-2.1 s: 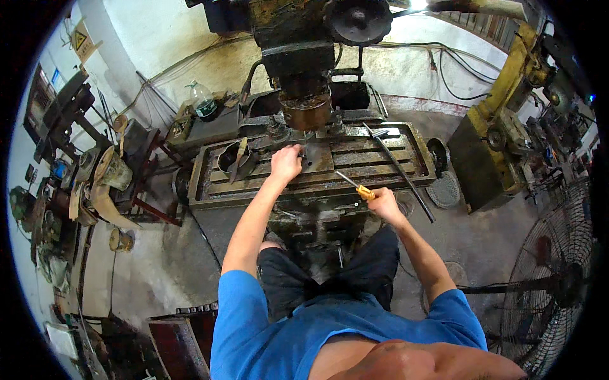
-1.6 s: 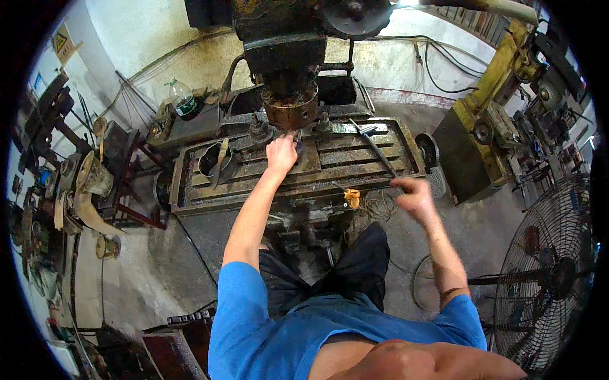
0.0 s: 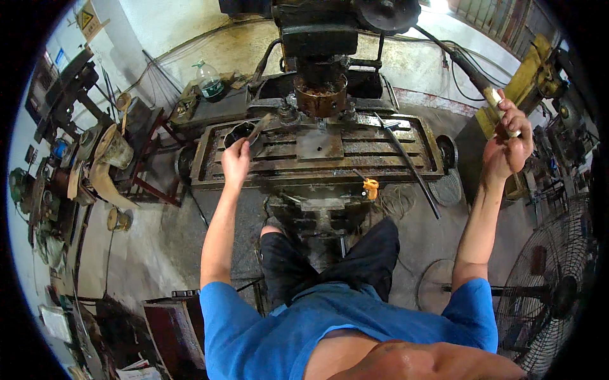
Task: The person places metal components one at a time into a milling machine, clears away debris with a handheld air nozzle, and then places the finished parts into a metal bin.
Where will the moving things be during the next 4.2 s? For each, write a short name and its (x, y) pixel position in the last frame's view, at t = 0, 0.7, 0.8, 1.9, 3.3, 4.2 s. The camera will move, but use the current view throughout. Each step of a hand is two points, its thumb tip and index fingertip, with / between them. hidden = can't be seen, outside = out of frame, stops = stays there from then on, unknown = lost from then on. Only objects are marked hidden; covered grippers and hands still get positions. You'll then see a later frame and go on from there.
wooden-handled oil brush: (256, 131) (307, 128) (309, 127) (319, 132) (281, 131) (247, 137)
machine feed lever with pale handle: (479, 79) (472, 93) (473, 94) (473, 101) hidden (506, 18)
left hand: (251, 144)/(250, 138) (299, 130)/(299, 127) (299, 131)/(300, 127) (303, 141)/(305, 137) (264, 147)/(264, 142) (196, 182)/(193, 172)
right hand: (506, 140)/(509, 129) (503, 146)/(500, 145) (503, 147)/(499, 146) (494, 152)/(490, 148) (521, 71)/(529, 54) (375, 210)/(378, 191)

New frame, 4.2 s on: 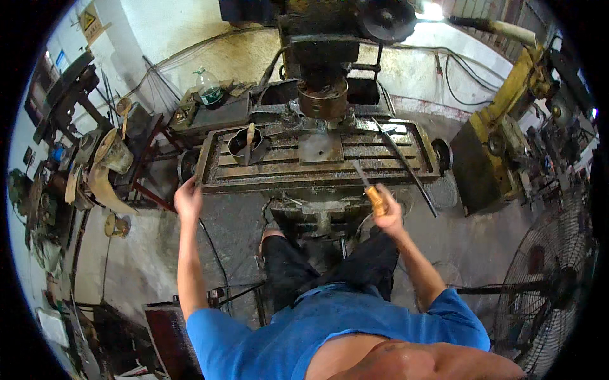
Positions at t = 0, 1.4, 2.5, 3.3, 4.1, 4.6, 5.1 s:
yellow air nozzle gun: (373, 196) (351, 158) (280, 281) (290, 272) (289, 260) (319, 220) (382, 154)
small metal component: hidden hidden hidden hidden (194, 234) (266, 200) (309, 147)
left hand: (200, 184)/(197, 174) (165, 243)/(164, 240) (178, 303)/(175, 296) (198, 367)/(203, 370) (188, 247)/(185, 235) (264, 202)/(265, 194) (311, 155)/(308, 147)
right hand: (375, 211)/(377, 192) (353, 179)/(355, 175) (311, 279)/(308, 269) (318, 270)/(311, 260) (319, 265)/(308, 251) (347, 235)/(348, 226) (387, 176)/(379, 168)

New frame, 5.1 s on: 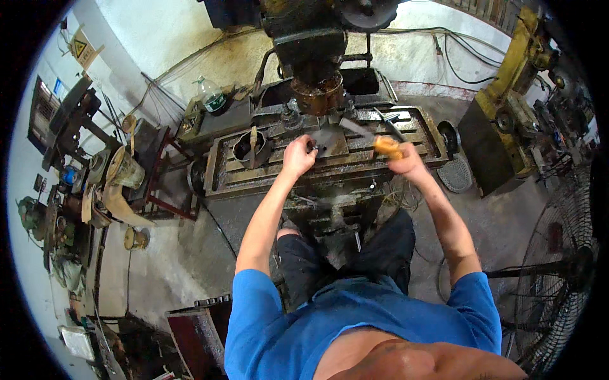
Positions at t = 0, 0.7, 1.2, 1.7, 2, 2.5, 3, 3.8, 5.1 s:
yellow air nozzle gun: (383, 144) (376, 179) stops
machine feed lever with pale handle: (504, 2) (504, 2) (504, 2) (462, 56) (469, 51) (457, 68) (455, 79) (451, 83) (470, 24)
small metal component: (311, 145) (324, 129) (321, 125) (322, 128) (322, 126) (314, 126) hidden hidden hidden
left hand: (314, 152)/(310, 145) (323, 136)/(321, 129) (322, 130)/(314, 124) (325, 130)/(314, 131) (321, 131)/(314, 127) (319, 131)/(311, 126) (201, 269)/(197, 261) (232, 370)/(231, 373) (212, 362)/(210, 360)
right hand: (390, 166)/(381, 159) (394, 199)/(391, 189) (505, 19)/outside (514, 105)/(505, 91) (506, 94)/(505, 92) (491, 119)/(493, 112) (484, 132)/(486, 126) (481, 132)/(481, 128) (522, 39)/(508, 24)

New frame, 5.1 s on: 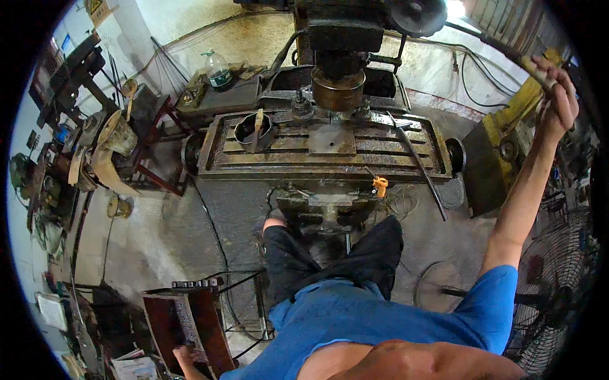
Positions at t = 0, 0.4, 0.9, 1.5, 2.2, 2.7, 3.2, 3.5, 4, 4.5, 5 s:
yellow air nozzle gun: (380, 184) (380, 184) (402, 180) (356, 148) (395, 168) (380, 184) stops
wooden-handled oil brush: (257, 127) (257, 127) (257, 127) (257, 127) (257, 127) (257, 127) (257, 127) (257, 127) (257, 127) (257, 124) (321, 119)
machine feed lever with pale handle: (519, 58) (527, 32) (527, 32) (527, 32) (527, 32) (527, 32) (527, 32) (500, 85) (494, 91) stops
small metal component: hidden (136, 281) (180, 224) (270, 194) (332, 131) (335, 124) (330, 118) (329, 120) (320, 120) hidden hidden
left hand: (184, 345)/(183, 343) (132, 283)/(131, 278) (171, 219)/(177, 220) (262, 187)/(264, 185) (331, 139)/(327, 131) (334, 129)/(334, 122) (333, 123)/(327, 117) (333, 124)/(326, 120) (319, 123)/(308, 113) (260, 140)/(255, 134) (314, 121)/(314, 118)
right hand: (559, 86)/(548, 67) (414, 195)/(413, 183) (387, 197)/(386, 187) (368, 167)/(373, 166) (402, 183)/(391, 174) (399, 204)/(400, 192) unknown

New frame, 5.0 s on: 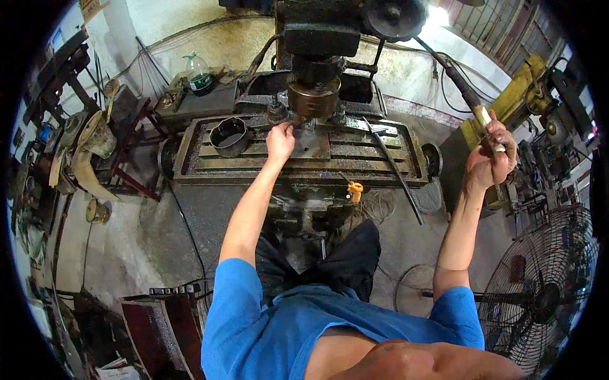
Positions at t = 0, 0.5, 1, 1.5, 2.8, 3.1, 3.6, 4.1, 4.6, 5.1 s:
yellow air nozzle gun: (355, 190) (355, 190) (355, 190) (355, 190) (355, 190) (355, 190) (368, 187) (324, 137) (337, 169) (316, 161)
wooden-handled oil brush: (297, 124) (300, 130) (305, 134) (305, 129) (250, 134) (228, 126) (231, 134) stops
machine feed lever with pale handle: (471, 98) (462, 105) (454, 108) (463, 105) (504, 30) stops
left hand: (290, 126)/(289, 123) (289, 136)/(289, 132) (292, 144)/(292, 141) (292, 142)/(292, 136) (246, 142)/(245, 136) (228, 138)/(225, 132) (190, 178)/(182, 169) (127, 307)/(125, 305) (180, 352)/(179, 350) (183, 354)/(182, 352)
right hand: (498, 151)/(495, 139) (488, 159)/(484, 149) (476, 166)/(473, 157) (484, 155)/(483, 144) (510, 110)/(517, 98) (380, 196)/(379, 190) (359, 205)/(359, 188) (330, 153)/(333, 152) (352, 189)/(355, 183) (333, 177)/(336, 172)

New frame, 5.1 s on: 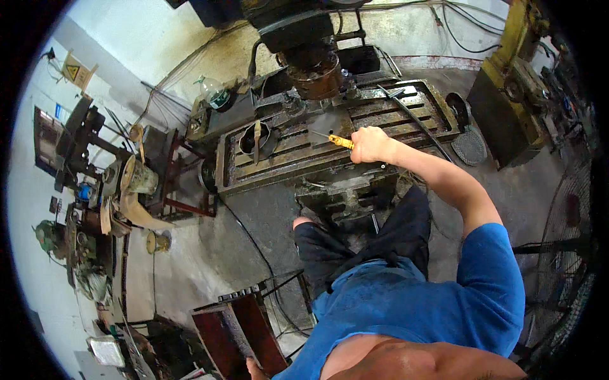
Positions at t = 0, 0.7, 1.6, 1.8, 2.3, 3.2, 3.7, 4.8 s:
yellow air nozzle gun: (341, 142) (364, 137) (363, 152) (344, 199) (330, 196) (391, 115) (388, 158) (390, 158)
machine feed lever with pale handle: outside outside outside outside outside outside outside (451, 13)
small metal component: hidden hidden hidden (217, 335) (258, 185) (325, 126) (330, 110) (324, 108)
left hand: (257, 352)/(256, 350) (261, 346)/(259, 344) (251, 350)/(249, 347) (219, 336)/(218, 336) (245, 185)/(249, 182) (323, 132)/(320, 124) (330, 118)/(328, 112) (327, 114)/(318, 112)
right hand: (361, 152)/(364, 146) (388, 154)/(390, 146) (388, 170)/(392, 162) (376, 208)/(374, 196) (360, 205)/(359, 196) (398, 138)/(397, 134) (394, 166)/(399, 164) (519, 58)/(501, 43)

